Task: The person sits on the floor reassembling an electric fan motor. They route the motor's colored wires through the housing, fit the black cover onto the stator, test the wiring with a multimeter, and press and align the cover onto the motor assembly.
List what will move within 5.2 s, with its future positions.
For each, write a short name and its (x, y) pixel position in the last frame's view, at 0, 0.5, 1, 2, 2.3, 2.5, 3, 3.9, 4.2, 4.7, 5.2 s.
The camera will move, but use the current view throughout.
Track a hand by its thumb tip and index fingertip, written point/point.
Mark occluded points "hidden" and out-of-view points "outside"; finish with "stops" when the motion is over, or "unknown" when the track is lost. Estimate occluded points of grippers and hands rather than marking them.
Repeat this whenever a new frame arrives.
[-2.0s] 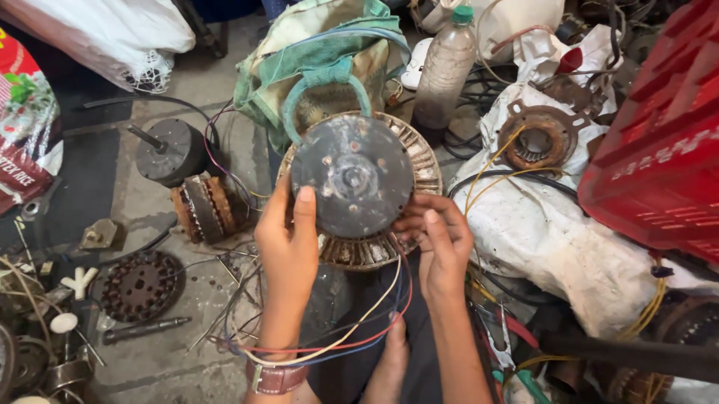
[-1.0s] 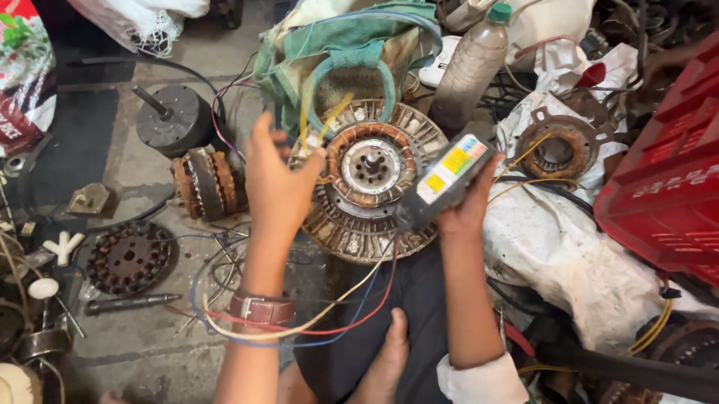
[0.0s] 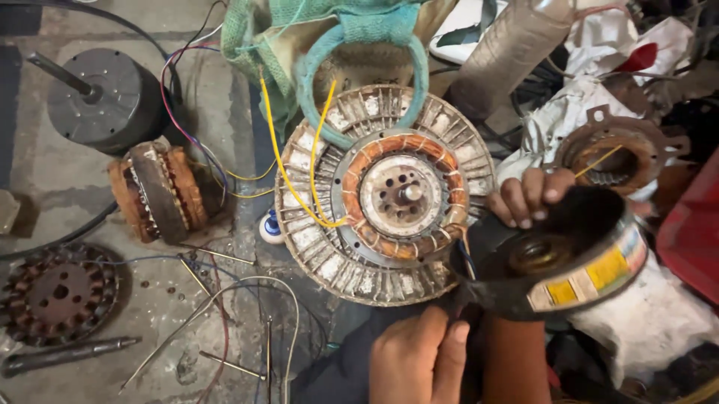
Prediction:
black round motor cover with label: (553, 256) (491, 188) (455, 171) (427, 195) (434, 212) (420, 210) (384, 231) (409, 195) (413, 176) stops
bundle of long multicolored motor wires: (286, 292) (463, 294) (455, 323) (429, 383) stops
left hand: (463, 328)/(444, 340) (469, 335)/(446, 354) (477, 338)/(472, 347) (427, 279)/(342, 220) (434, 284)/(341, 221) (423, 282)/(333, 232) (403, 271)/(299, 257) (428, 263)/(337, 231) (430, 249)/(340, 204) (434, 269)/(337, 209) (385, 267)/(291, 215)
right hand: (570, 204)/(554, 202) (571, 103)/(505, 123) (475, 64)/(451, 85) (445, 55)/(434, 72) (592, 90)/(475, 98) (575, 79)/(467, 81) (515, 52)/(367, 90) (503, 76)/(451, 66) (482, 107)/(437, 99) (520, 110)/(450, 88) (472, 157)/(462, 115)

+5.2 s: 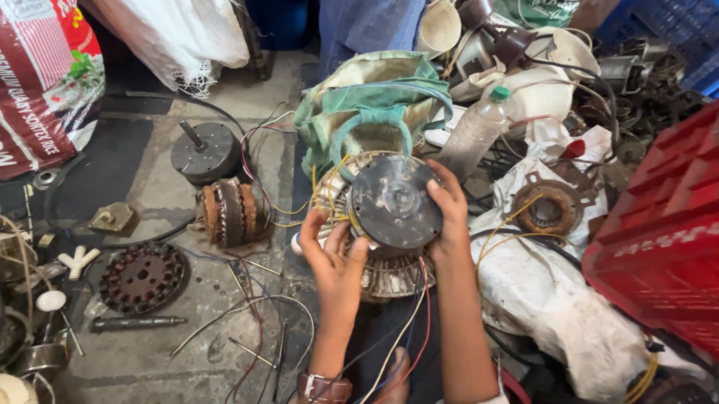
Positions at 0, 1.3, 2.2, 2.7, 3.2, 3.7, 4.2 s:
black round motor cover with label: (397, 203) (420, 213) (453, 227) (445, 234) (445, 263) (446, 314) (440, 356)
bundle of long multicolored motor wires: (417, 331) (416, 358) (427, 385) stops
left hand: (371, 240)/(317, 207) (418, 293)/(407, 277) (396, 394)/(392, 313) (410, 261)/(424, 186) (410, 265)/(426, 188) (414, 256)/(424, 183) (415, 261)/(423, 185)
right hand: (431, 185)/(428, 164) (466, 202)/(456, 197) (487, 233)/(461, 214) (476, 236)/(453, 220) (477, 264)/(450, 252) (460, 295)/(442, 292) (455, 354)/(430, 323)

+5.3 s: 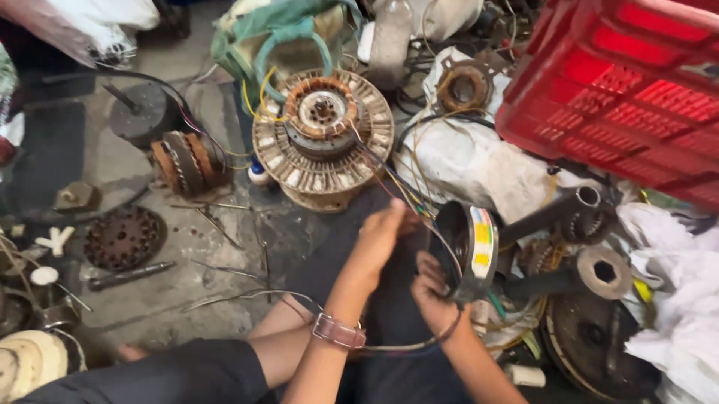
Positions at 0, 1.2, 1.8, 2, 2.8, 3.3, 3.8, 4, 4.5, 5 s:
black round motor cover with label: (465, 249) (459, 252) (450, 249) (449, 248) (407, 241) (394, 261) (382, 234) (388, 217) (399, 162) (378, 110)
bundle of long multicolored motor wires: (444, 247) (392, 255) (389, 257) (388, 254) (380, 333) (372, 352) (383, 300) (381, 287) (359, 274) (288, 240)
left hand: (398, 203)/(414, 214) (392, 247)/(397, 245) (385, 249)/(391, 248) (387, 245)/(390, 244) (347, 249)/(349, 242) (374, 308)/(383, 306) (392, 304)/(388, 306) (383, 256)/(391, 261) (338, 249)/(382, 252) (237, 265)/(237, 250)
right hand: (447, 259)/(447, 261) (426, 257)/(405, 241) (425, 252)/(400, 238) (429, 249)/(399, 237) (448, 239)/(428, 230) (438, 250)/(419, 238) (421, 203)/(404, 200) (429, 186)/(412, 182) (438, 150)/(417, 139) (419, 102)/(399, 88)

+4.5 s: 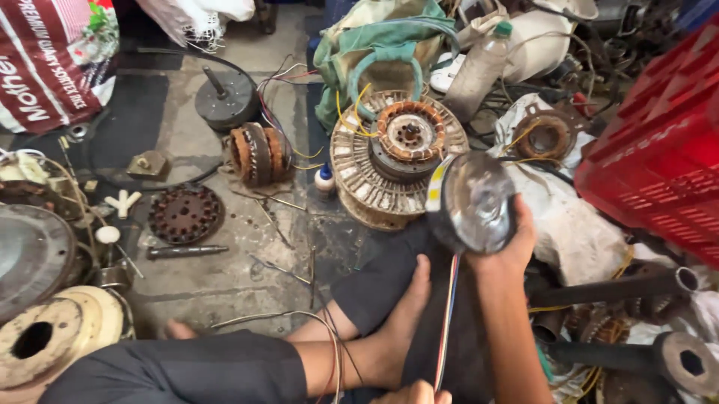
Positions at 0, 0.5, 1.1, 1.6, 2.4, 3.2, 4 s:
black round motor cover with label: (473, 203) (462, 148) (449, 140) (443, 151) (443, 155) (423, 158) (426, 118)
bundle of long multicolored motor wires: (447, 320) (359, 261) (360, 165) (305, 178) (324, 200) (313, 206) (320, 205)
left hand: (428, 289)/(467, 299) (314, 278)/(312, 262) (355, 151)/(351, 149) (416, 175)/(390, 156) (405, 191)/(401, 195) (398, 186)/(387, 164) (418, 162)/(397, 142)
right hand: (518, 201)/(497, 184) (508, 150)/(487, 130) (493, 141)/(475, 124) (490, 148)/(471, 133) (494, 151)/(478, 138) (468, 143)/(456, 142) (451, 98)/(459, 76)

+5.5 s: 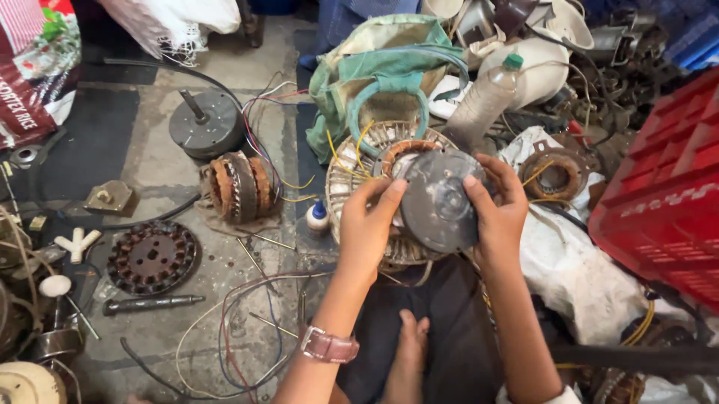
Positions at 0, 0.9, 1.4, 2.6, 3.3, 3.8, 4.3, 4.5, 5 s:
black round motor cover with label: (443, 201) (468, 197) (461, 217) (462, 191) (473, 189) (457, 170) (427, 164) stops
bundle of long multicolored motor wires: (315, 275) (315, 275) (350, 257) (375, 287) (369, 278) (360, 270) (400, 275) stops
left hand: (403, 188)/(391, 185) (452, 280)/(416, 225) (443, 271)/(409, 231) (447, 268)/(436, 294) (450, 258)/(434, 228) (454, 262)/(422, 212) (444, 247)/(400, 202) (447, 251)/(400, 205) (386, 190)/(387, 183)
right hand: (466, 183)/(483, 157) (501, 182)/(508, 171) (500, 199)/(498, 185) (507, 159)/(489, 156) (518, 144)/(499, 145) (500, 139)/(484, 127) (452, 128)/(450, 121) (442, 123)/(438, 114) (434, 138)/(435, 117)

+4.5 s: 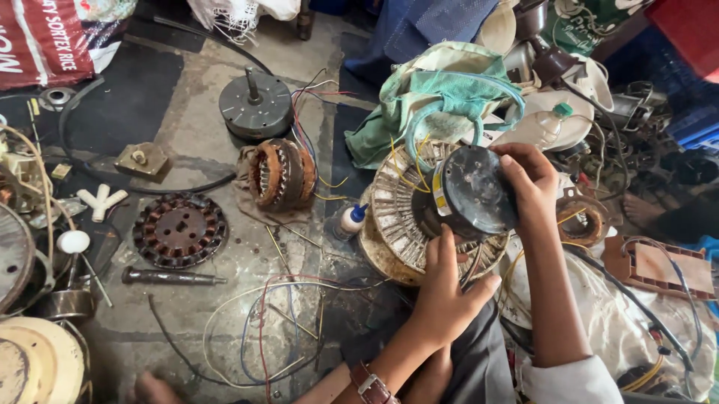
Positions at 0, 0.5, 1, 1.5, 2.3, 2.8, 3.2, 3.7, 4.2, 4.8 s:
black round motor cover with label: (475, 191) (478, 195) (473, 200) (476, 202) (488, 201) (474, 200) (472, 198) (477, 198) (473, 197) (555, 225)
pair of yellow stator wires: (408, 166) (411, 174) (409, 176) (410, 173) (417, 155) (412, 163) (413, 167) (412, 163) (402, 160) (424, 152)
left hand: (494, 281)/(448, 228) (439, 211)/(437, 205) (424, 216)/(423, 214) (418, 217)/(420, 211) (450, 189)/(463, 171) (418, 197)/(419, 204) (439, 215)/(428, 218) (420, 194)/(421, 198) (421, 196)/(425, 191) (414, 179)/(426, 169)
right hand: (505, 159)/(500, 150) (492, 172)/(496, 152) (552, 186)/(517, 175) (506, 257)/(517, 197) (494, 250)/(530, 197) (481, 250)/(526, 195) (479, 249)/(523, 195) (509, 245)/(538, 187) (443, 220)/(506, 178) (553, 258)/(553, 239)

